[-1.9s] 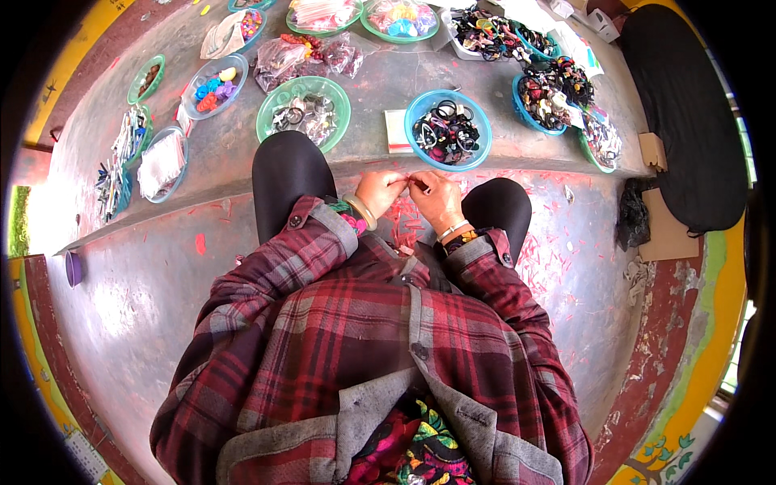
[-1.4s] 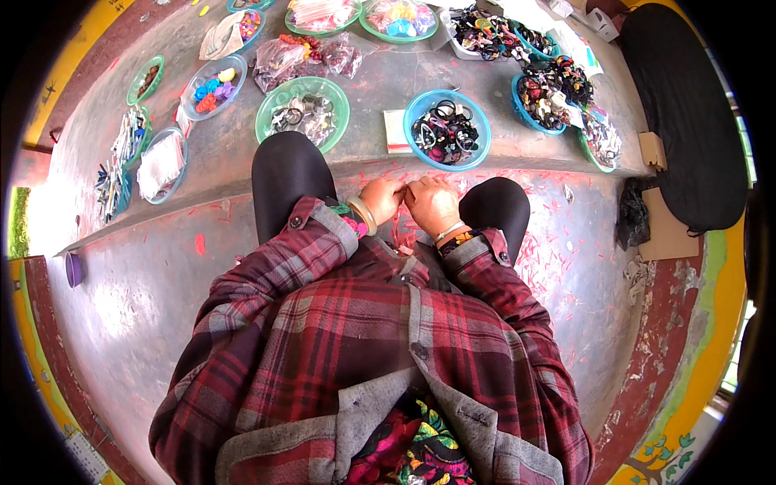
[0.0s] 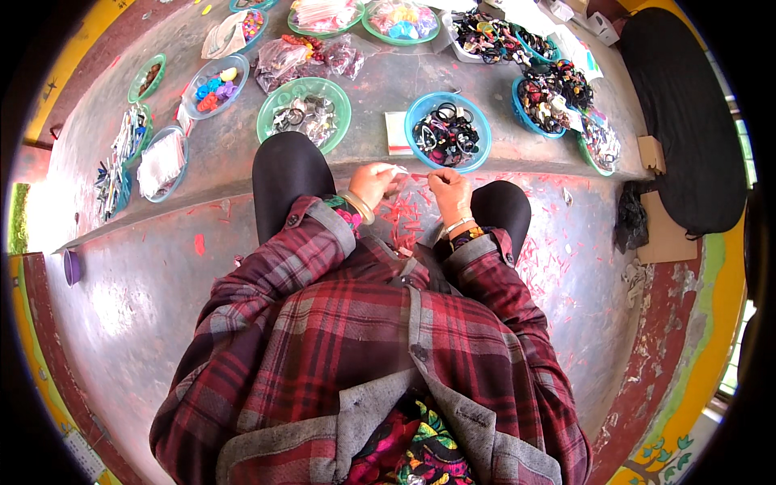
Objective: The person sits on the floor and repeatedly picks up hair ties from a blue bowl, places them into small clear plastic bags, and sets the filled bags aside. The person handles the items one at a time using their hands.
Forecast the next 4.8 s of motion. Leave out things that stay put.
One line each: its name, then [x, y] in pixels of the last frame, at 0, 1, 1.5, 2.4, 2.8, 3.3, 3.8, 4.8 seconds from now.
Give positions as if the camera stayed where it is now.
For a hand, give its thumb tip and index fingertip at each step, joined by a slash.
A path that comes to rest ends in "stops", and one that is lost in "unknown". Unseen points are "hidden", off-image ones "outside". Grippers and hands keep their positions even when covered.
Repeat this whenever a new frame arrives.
black hair tie in a small clear bag: [393, 177] [380, 174] [381, 175] [380, 176] [381, 178] [384, 181] [398, 186] [407, 200]
left hand: [395, 169]/[403, 171] [373, 157]/[379, 159] [376, 158]/[381, 160] [376, 160]/[381, 161] [376, 161]/[381, 161] [378, 163]/[385, 166] [386, 161]/[396, 164] [403, 181]/[408, 179]
right hand: [432, 177]/[431, 175] [419, 201]/[423, 198] [414, 208]/[414, 190] [432, 187]/[423, 172] [500, 167]/[491, 149] [549, 257]/[547, 249] [453, 177]/[451, 166] [426, 184]/[420, 183]

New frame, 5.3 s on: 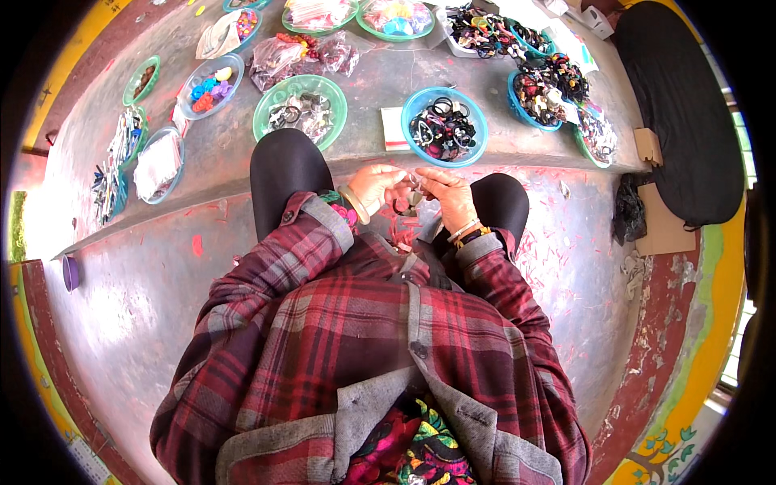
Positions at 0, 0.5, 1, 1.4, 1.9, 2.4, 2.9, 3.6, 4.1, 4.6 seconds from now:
left hand: [400, 172]/[408, 174] [393, 160]/[407, 170] [401, 174]/[408, 176] [399, 169]/[405, 171] [405, 175]/[410, 178] [407, 185]/[410, 190] [401, 169]/[406, 175] [407, 169]/[409, 172] [407, 187]/[406, 185] [403, 173]/[405, 174]
right hand: [424, 181]/[420, 174] [424, 185]/[418, 181] [424, 188]/[414, 183] [434, 172]/[427, 167] [420, 182]/[418, 184] [412, 192]/[414, 193] [425, 180]/[423, 182] [423, 183]/[423, 182] [421, 187]/[420, 189] [434, 176]/[431, 179]

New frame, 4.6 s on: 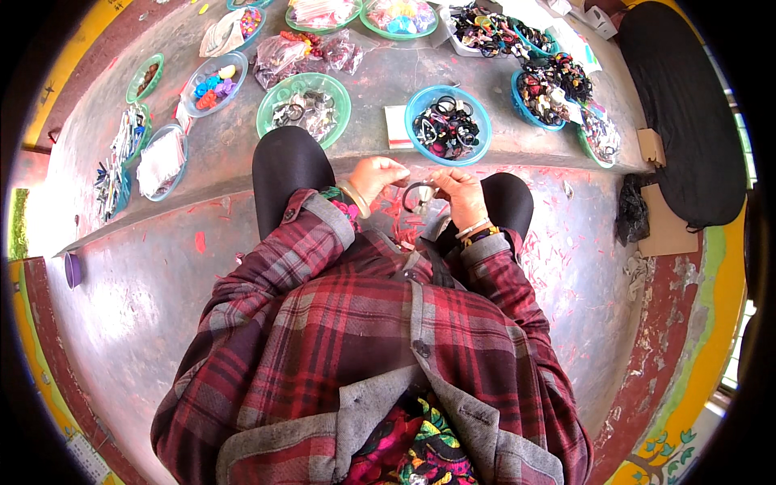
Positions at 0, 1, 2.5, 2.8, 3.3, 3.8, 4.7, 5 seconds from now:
black hair tie in a small clear bag: [417, 196] [391, 154] hidden hidden hidden hidden hidden hidden
stack of small plastic bags with red strip: [396, 127] [396, 127] [396, 127] [396, 127] [396, 127] [401, 124] [423, 170] [413, 182]
left hand: [406, 171]/[408, 172] [385, 157]/[386, 154] [349, 117]/[356, 118] [371, 143]/[372, 145] [394, 140]/[376, 139] [389, 138]/[381, 135] [408, 180]/[415, 166] [411, 180]/[417, 175]
right hand: [438, 174]/[434, 177] [465, 160]/[456, 165] [413, 225]/[417, 224] [428, 211]/[433, 210] [425, 221]/[429, 220] [421, 223]/[425, 222] [442, 154]/[441, 162] [429, 165]/[431, 169]

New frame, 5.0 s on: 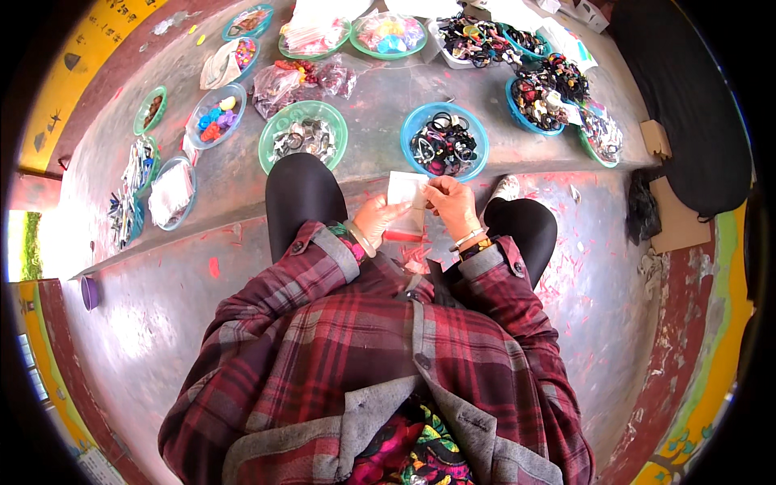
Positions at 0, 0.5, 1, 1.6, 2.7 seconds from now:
left hand: [407, 203]/[413, 197] [410, 202]/[415, 198] [414, 204]/[419, 198] [412, 212]/[419, 199] [412, 228]/[421, 209]

